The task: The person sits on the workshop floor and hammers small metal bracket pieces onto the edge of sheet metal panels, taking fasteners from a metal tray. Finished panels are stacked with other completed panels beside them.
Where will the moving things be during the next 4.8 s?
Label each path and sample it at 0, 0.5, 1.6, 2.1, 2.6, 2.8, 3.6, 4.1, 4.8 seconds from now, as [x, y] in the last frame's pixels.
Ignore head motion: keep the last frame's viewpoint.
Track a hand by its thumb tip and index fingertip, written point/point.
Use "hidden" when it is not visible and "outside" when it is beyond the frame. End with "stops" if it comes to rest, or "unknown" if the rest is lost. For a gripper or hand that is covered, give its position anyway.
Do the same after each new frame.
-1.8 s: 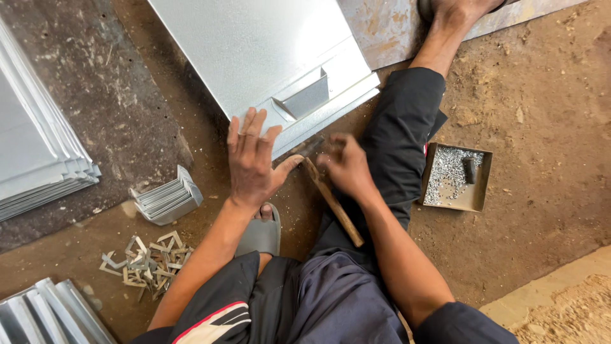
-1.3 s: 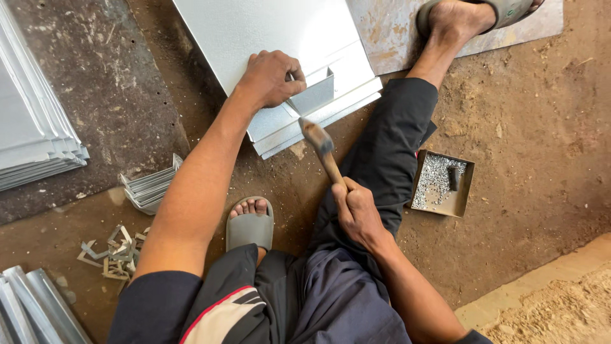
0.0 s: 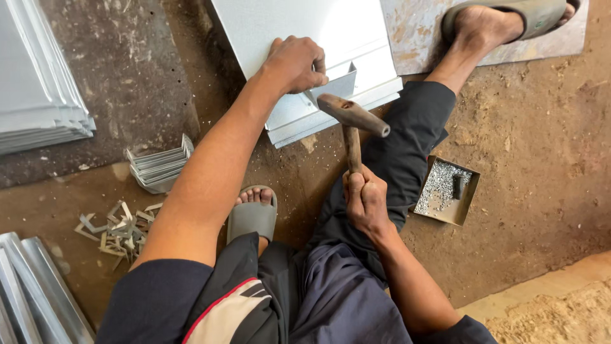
wooden-handled hammer: [352, 143] [338, 132] [327, 180] [343, 191] [343, 191] [343, 191] [343, 191] [333, 180] [337, 132]
sheet metal panel with riveted bracket: [304, 48] [304, 48] [304, 48] [304, 48] [305, 41] [305, 36] [350, 31] [313, 30] [307, 34]
left hand: [322, 83]/[318, 79] [319, 83]/[317, 76] [320, 83]/[317, 69] [318, 82]/[313, 73] [304, 142]/[305, 114] [302, 139]/[306, 114] [311, 135]/[308, 102] [302, 138]/[308, 117] [304, 141]/[308, 119]
right hand: [354, 163]/[348, 182] [344, 164]/[347, 180] [312, 198]/[329, 205] [428, 196]/[433, 193] [440, 199]/[440, 199] [449, 198]/[447, 204] [309, 119]/[309, 111] [320, 190]/[332, 188] [338, 157]/[346, 177]

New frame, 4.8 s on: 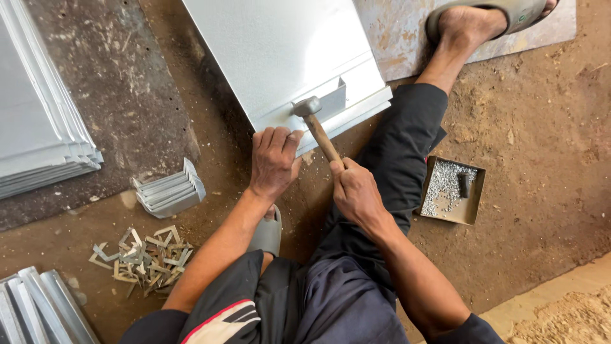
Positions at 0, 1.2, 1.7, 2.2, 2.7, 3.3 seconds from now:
wooden-handled hammer: [325, 143] [323, 137] [384, 207] [352, 202] [327, 186] [318, 167]
sheet metal panel with riveted bracket: [284, 55] [284, 55] [284, 55] [284, 55] [266, 40] outside
left hand: [300, 154]/[300, 133] [296, 156]/[298, 134] [296, 155]/[298, 132] [318, 138]/[310, 109] [324, 126]/[340, 91] outside
right hand: [333, 167]/[344, 186] [335, 167]/[335, 179] [351, 189]/[347, 183] [341, 220]/[357, 235] [316, 194]/[327, 206] [314, 178]/[321, 187]

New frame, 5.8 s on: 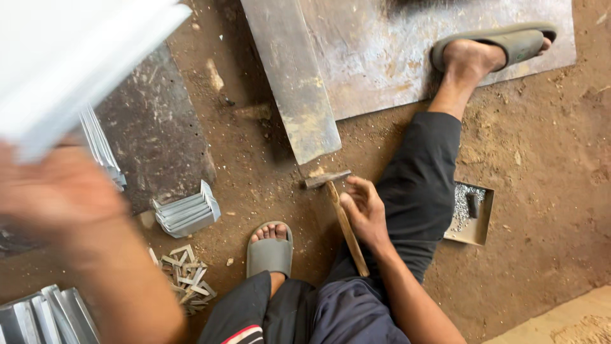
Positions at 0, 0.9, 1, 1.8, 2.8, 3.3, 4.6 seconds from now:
galvanized sheet metal panel: hidden [285, 97] [298, 100] [298, 116] stops
right hand: [343, 197]/[347, 182] [351, 156]/[346, 162] [354, 154]/[348, 161] [353, 146]/[347, 155] [328, 215]/[329, 208] [327, 215]/[329, 210] [456, 204]/[461, 200]

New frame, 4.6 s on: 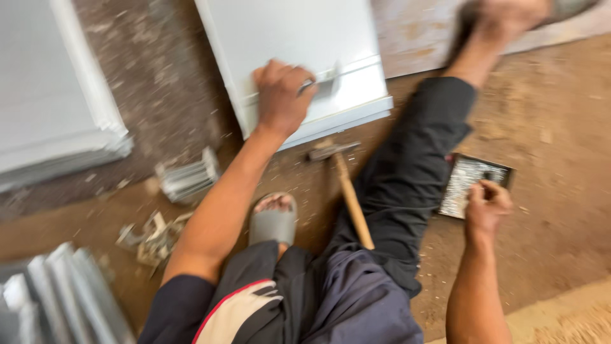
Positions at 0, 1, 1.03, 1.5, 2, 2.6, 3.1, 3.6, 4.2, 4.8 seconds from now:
wooden-handled hammer: [348, 191] [348, 191] [348, 191] [348, 191] [348, 191] [348, 191] [360, 190] [374, 147] [372, 144] [390, 154]
galvanized sheet metal panel: [294, 53] [294, 53] [294, 53] [294, 53] [295, 51] [327, 46] [290, 53] stops
bent metal bracket: [320, 82] [317, 100] [315, 102] [315, 102] [326, 98] [351, 72] [337, 99] stops
left hand: [316, 86]/[313, 80] [317, 101]/[310, 89] [320, 106]/[312, 96] [353, 168]/[354, 155] [313, 115]/[323, 88] [322, 125]/[322, 63] [309, 124]/[321, 91] [333, 138]/[324, 94] stops
right hand: [474, 183]/[480, 178] [480, 193]/[471, 198] [479, 192]/[472, 194] [355, 163]/[353, 161] [345, 144]/[343, 143] [340, 115]/[345, 115] [350, 201]/[356, 198] [377, 168]/[371, 191] [370, 172]/[372, 186] [381, 175]/[374, 194]

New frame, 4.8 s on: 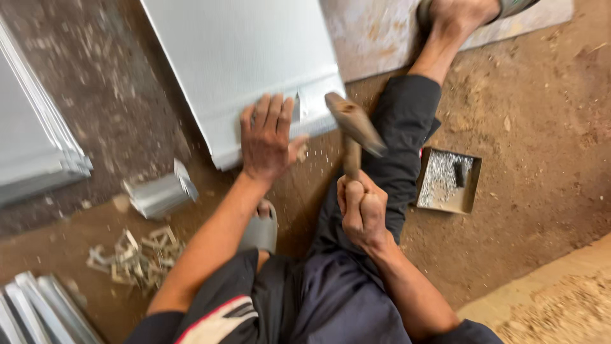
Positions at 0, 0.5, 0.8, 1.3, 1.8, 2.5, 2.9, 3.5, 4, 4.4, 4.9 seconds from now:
wooden-handled hammer: [352, 158] [323, 151] [368, 177] [355, 155] [325, 151] [334, 138] [347, 177] [329, 198] stops
galvanized sheet metal panel: [248, 67] [248, 67] [248, 67] [248, 67] [248, 67] [248, 67] [248, 67] [248, 67] [248, 67] [248, 67] [251, 52]
bent metal bracket: [289, 110] [289, 110] [289, 110] [289, 110] [289, 110] [289, 110] [289, 110] [289, 110] [289, 110] [289, 110] [279, 73]
left hand: [305, 140]/[288, 99] [307, 137]/[286, 97] [305, 140]/[287, 99] [305, 142]/[288, 99] [306, 140]/[289, 98] [296, 143]/[279, 101] [289, 133]/[259, 89] [256, 146]/[253, 138] [290, 139]/[273, 106] [291, 142]/[284, 97] [287, 130]/[263, 63]
right hand: [349, 177]/[345, 196] [333, 172]/[333, 185] [346, 181]/[344, 194] [344, 172]/[335, 193] [328, 167]/[326, 194] [339, 145]/[334, 165] [338, 184]/[346, 204] [431, 184]/[439, 176] [444, 179]/[445, 179] [315, 158]/[316, 153] [304, 115]/[310, 115]

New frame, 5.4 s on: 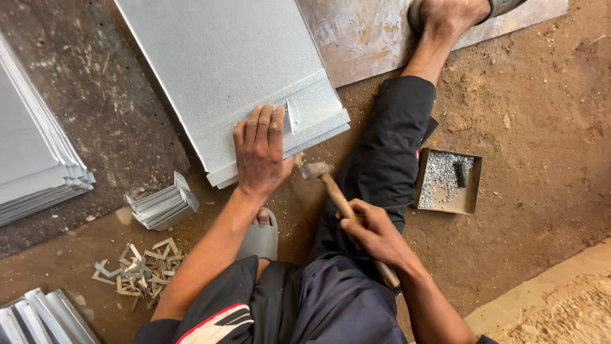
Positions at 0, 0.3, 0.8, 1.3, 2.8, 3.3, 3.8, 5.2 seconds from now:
wooden-handled hammer: [342, 205] [337, 144] [319, 136] [336, 150] [327, 195] [328, 205] stops
galvanized sheet metal panel: [229, 76] [236, 76] [236, 76] [236, 76] [236, 76] [236, 76] [236, 76] [265, 72]
bent metal bracket: [284, 120] [284, 121] [284, 121] [284, 121] [284, 121] [284, 121] [284, 121] [297, 111]
left hand: [295, 148]/[279, 111] [293, 142]/[279, 110] [287, 148]/[279, 109] [286, 145]/[280, 106] [287, 155]/[281, 115] [286, 156]/[278, 120] [298, 154]/[286, 113] [279, 150]/[272, 136]
right hand: [342, 221]/[342, 219] [343, 173]/[344, 195] [330, 167]/[338, 183] [352, 173]/[340, 202] [316, 209]/[330, 214] [432, 180]/[437, 179] [450, 183]/[448, 185] [310, 176]/[319, 167]

